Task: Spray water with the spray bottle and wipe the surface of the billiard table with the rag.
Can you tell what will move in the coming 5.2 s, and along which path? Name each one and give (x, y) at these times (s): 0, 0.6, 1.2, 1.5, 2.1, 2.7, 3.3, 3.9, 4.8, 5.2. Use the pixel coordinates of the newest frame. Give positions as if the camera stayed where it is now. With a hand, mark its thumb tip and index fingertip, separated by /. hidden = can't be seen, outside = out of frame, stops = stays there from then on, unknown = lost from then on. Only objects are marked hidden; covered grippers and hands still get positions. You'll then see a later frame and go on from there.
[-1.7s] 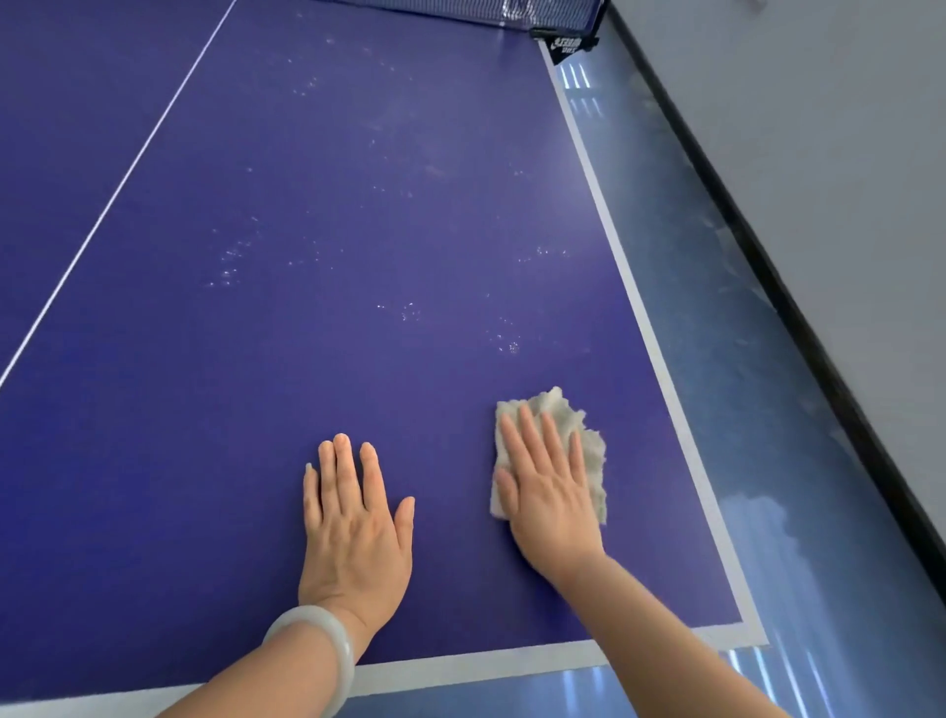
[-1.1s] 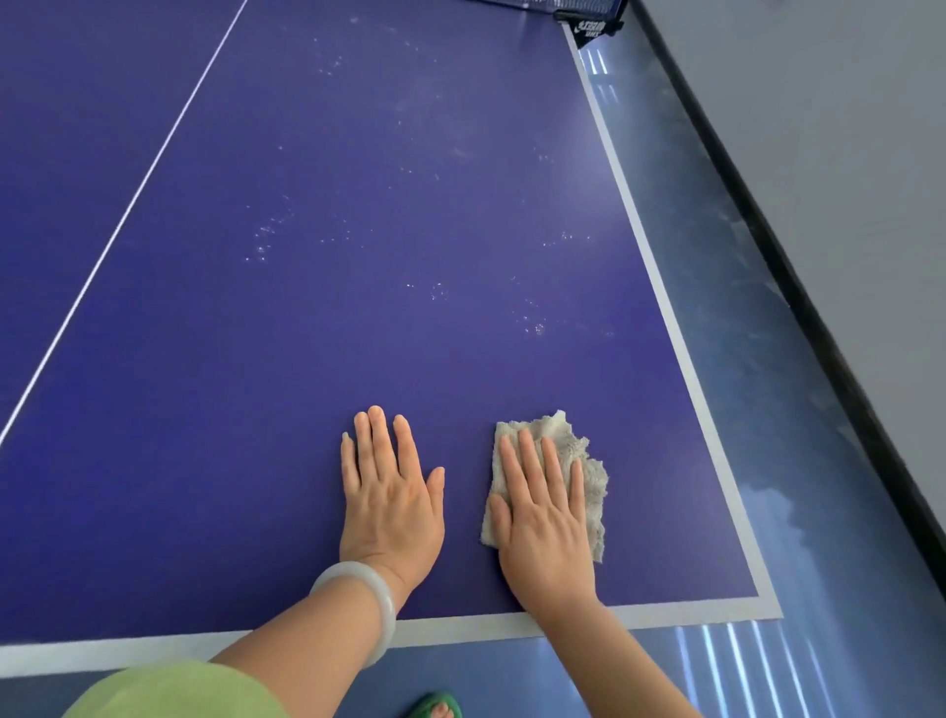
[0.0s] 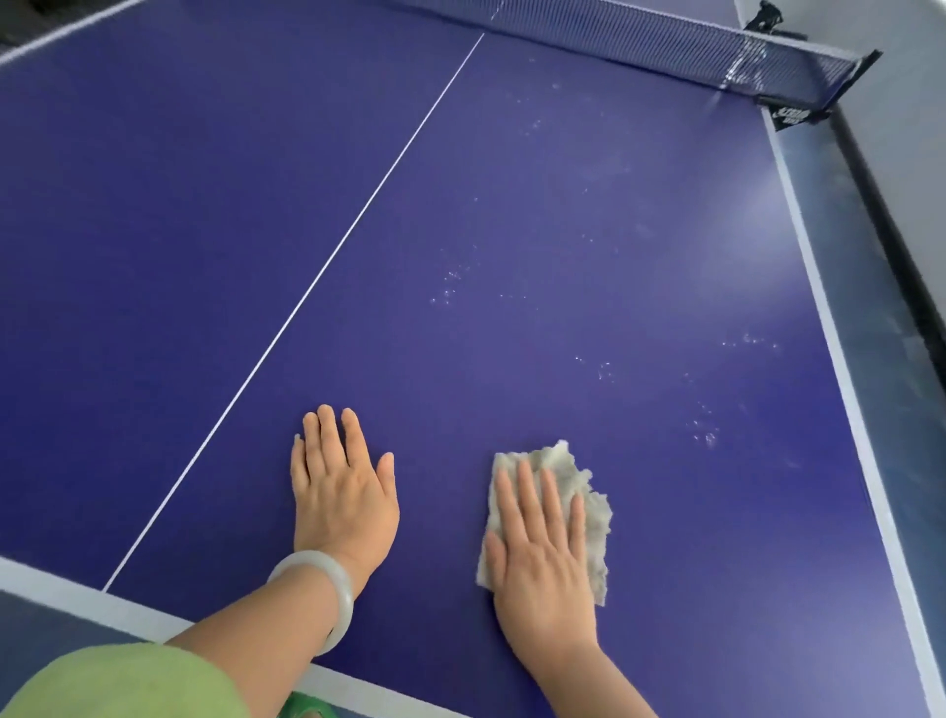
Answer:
gray rag: (545, 523) (493, 438) (456, 404) (478, 337) (435, 295) (596, 387) (615, 479) (754, 632) (838, 556) (831, 554)
left hand: (382, 458)/(338, 419) (382, 455)/(341, 428) (325, 369)/(282, 347) (326, 371)/(283, 347) (326, 372)/(282, 346) (324, 375)/(280, 347) (361, 401)/(328, 367) (584, 570)/(531, 516) (575, 565)/(527, 515) (620, 550)/(569, 529)
right hand: (500, 529)/(512, 471) (451, 441)/(466, 395) (417, 408)/(420, 380) (452, 341)/(458, 299) (407, 298)/(414, 261) (567, 374)/(591, 341) (579, 464)/(607, 422) (702, 632)/(708, 563) (814, 575)/(772, 527) (806, 579)/(764, 528)

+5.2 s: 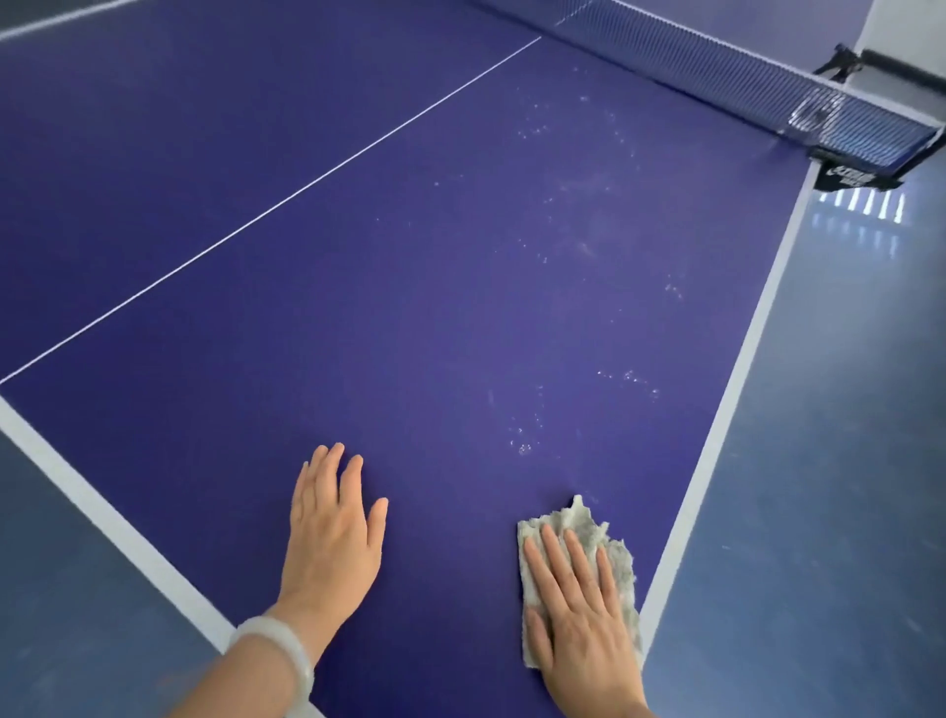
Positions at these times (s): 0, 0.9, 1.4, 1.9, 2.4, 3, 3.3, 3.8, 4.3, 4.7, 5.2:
gray rag: (576, 588) (592, 460) (493, 426) (520, 441) (568, 503) (612, 554) (684, 427) (647, 477) (682, 407) (738, 330) (644, 345)
left hand: (372, 505)/(346, 474) (457, 527)/(406, 497) (456, 528)/(408, 499) (456, 528)/(406, 498) (454, 527)/(404, 500) (454, 529)/(402, 498) (457, 528)/(405, 498) (450, 527)/(404, 499) (465, 509)/(424, 492) (602, 395)/(546, 397) (596, 397)/(542, 400)
right hand: (537, 598)/(534, 545) (571, 490)/(546, 446) (468, 453)/(445, 413) (493, 465)/(476, 420) (541, 537)/(518, 488) (583, 584)/(564, 527) (661, 434)/(646, 396) (628, 512)/(597, 470) (659, 427)/(640, 388) (716, 334)/(708, 305) (640, 373)/(608, 349)

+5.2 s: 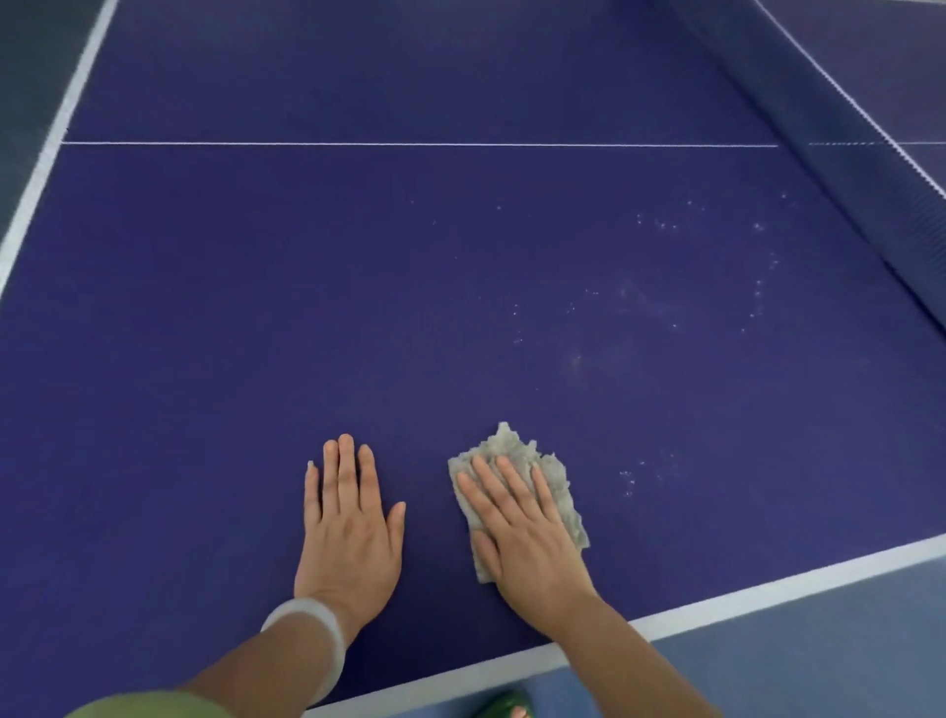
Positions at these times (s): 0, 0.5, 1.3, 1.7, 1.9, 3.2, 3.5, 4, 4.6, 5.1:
gray rag: (517, 503) (489, 443) (551, 448) (498, 522) (635, 572) (754, 541) (786, 529) (853, 540) (851, 503) (769, 440)
left hand: (395, 501)/(358, 456) (395, 501)/(358, 456) (395, 500)/(357, 452) (394, 502)/(357, 455) (391, 504)/(356, 458) (579, 484)/(530, 449) (581, 484)/(530, 449) (578, 483)/(529, 450) stops
right hand: (483, 526)/(475, 471) (447, 458)/(451, 410) (534, 437)/(557, 400) (459, 527)/(480, 474) (598, 563)/(615, 514) (723, 543)/(715, 490) (756, 509)/(774, 473) (824, 516)/(841, 485) (822, 486)/(827, 450) (741, 447)/(730, 404)

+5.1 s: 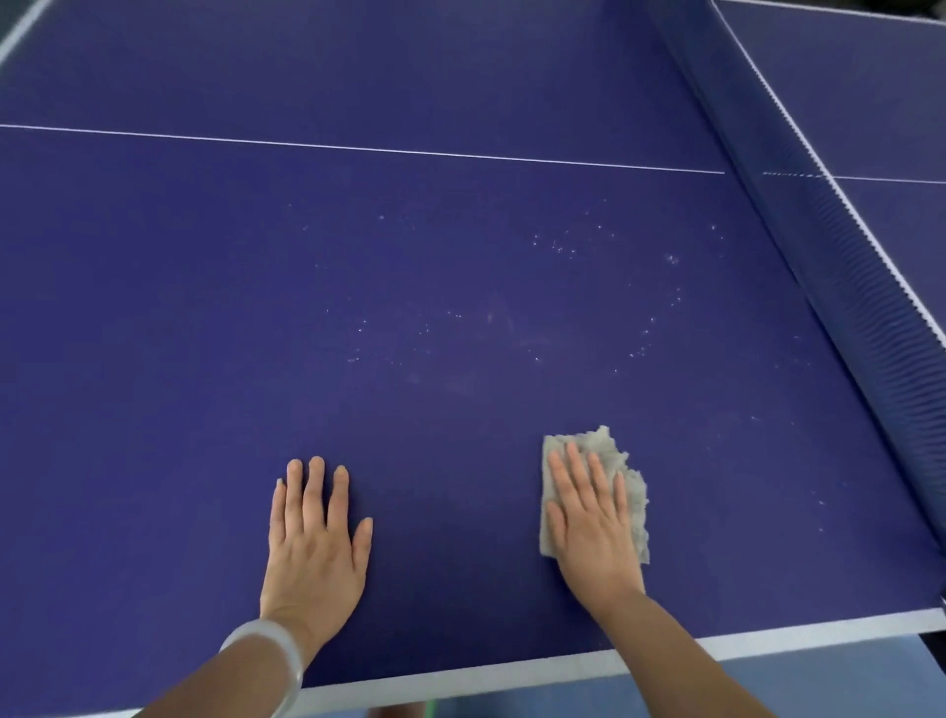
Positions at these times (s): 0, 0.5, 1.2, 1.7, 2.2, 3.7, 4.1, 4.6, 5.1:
gray rag: (594, 497) (653, 537) (727, 505) (708, 588) (806, 603) (913, 559) (902, 570) (864, 588) (897, 597)
left hand: (363, 521)/(331, 484) (539, 501)/(509, 454) (548, 508)/(509, 463) (549, 513)/(507, 466) (683, 487)/(669, 437) (713, 486)/(670, 440) stops
right hand: (563, 501)/(566, 451) (617, 548)/(612, 498) (694, 507)/(694, 461) (667, 593)/(665, 539) (769, 587)/(777, 546) (870, 546)/(884, 506) (864, 549)/(877, 516) (825, 566)/(842, 537) (858, 581)/(867, 548)

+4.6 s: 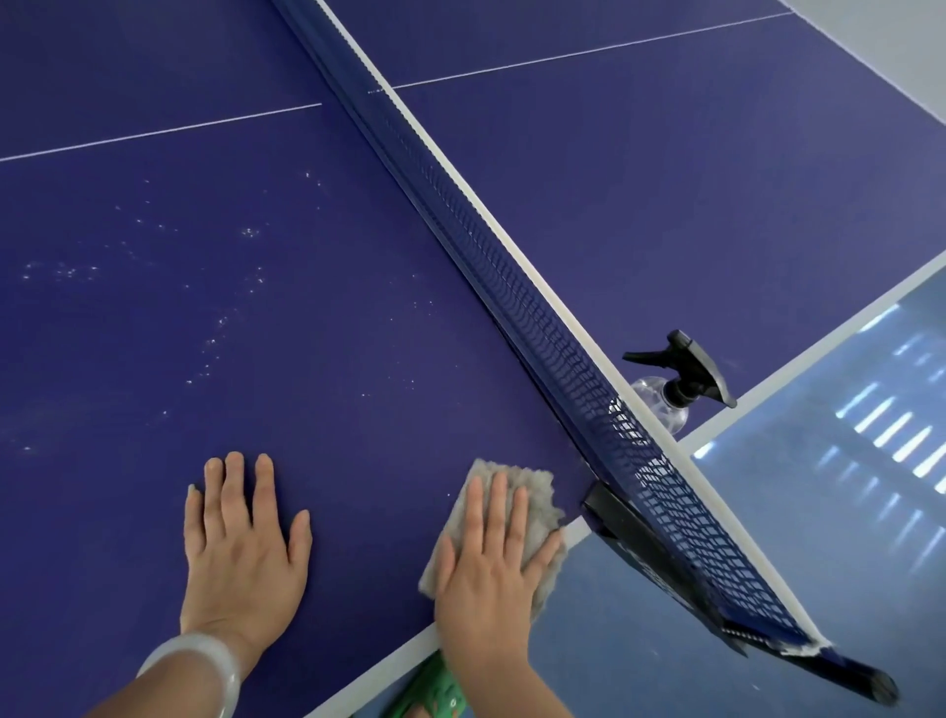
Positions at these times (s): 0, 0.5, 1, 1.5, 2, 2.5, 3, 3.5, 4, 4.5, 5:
gray rag: (495, 539) (530, 530) (457, 441) (491, 409) (484, 367) (367, 380) (376, 399) (357, 437) (344, 420) (155, 483) (124, 438)
left hand: (297, 515)/(253, 471) (296, 515)/(253, 470) (298, 514)/(253, 470) (298, 512)/(255, 470) (296, 514)/(255, 470) (295, 513)/(256, 471) (295, 510)/(255, 468) (299, 515)/(257, 471) (144, 540)/(99, 509) (18, 580)/outside (14, 580)/outside
right hand: (448, 537)/(478, 487) (488, 535)/(507, 485) (412, 440)/(428, 391) (461, 407)/(473, 359) (454, 365)/(463, 320) (331, 402)/(315, 352) (342, 408)/(341, 355) (318, 439)/(336, 382) (310, 423)/(321, 369) (110, 509)/(113, 440) (86, 463)/(70, 409)

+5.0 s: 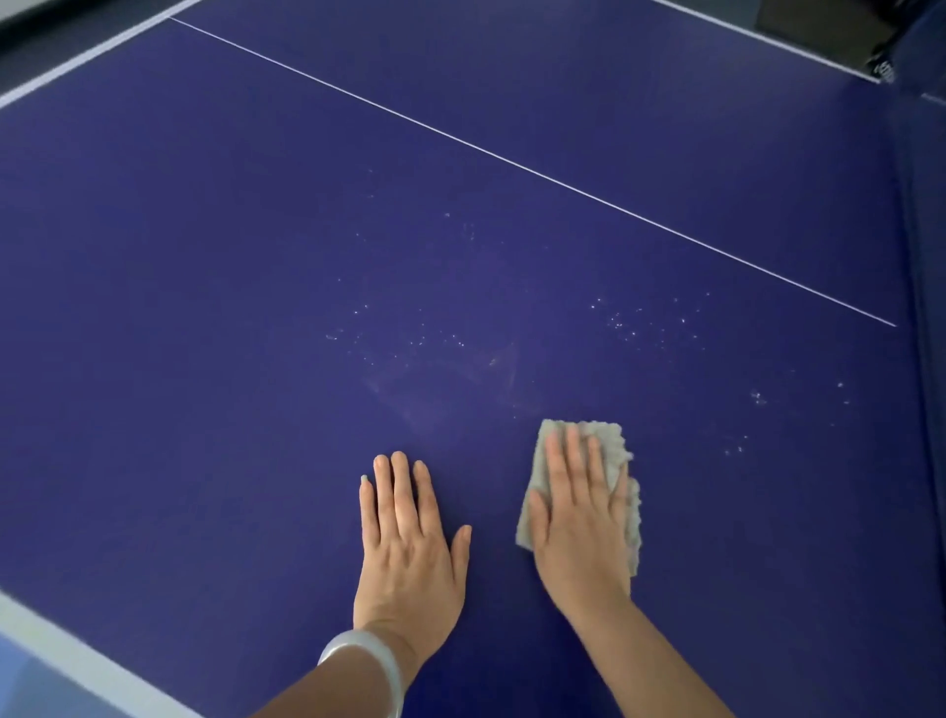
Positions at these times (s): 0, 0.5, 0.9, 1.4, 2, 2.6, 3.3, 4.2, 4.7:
gray rag: (581, 496) (550, 458) (627, 475) (662, 533) (795, 546) (870, 489) (900, 385) (850, 408) (903, 519)
left hand: (458, 524)/(410, 476) (458, 525)/(411, 475) (458, 525)/(411, 475) (457, 522)/(410, 476) (653, 439)/(605, 390) (652, 439)/(601, 396) stops
right hand: (547, 487)/(566, 436) (518, 452)/(532, 404) (601, 455)/(628, 412) (632, 521)/(652, 469) (764, 531)/(778, 485) (839, 473)/(847, 431) (877, 362)/(893, 338) (823, 380)/(850, 363) (876, 488)/(906, 460)

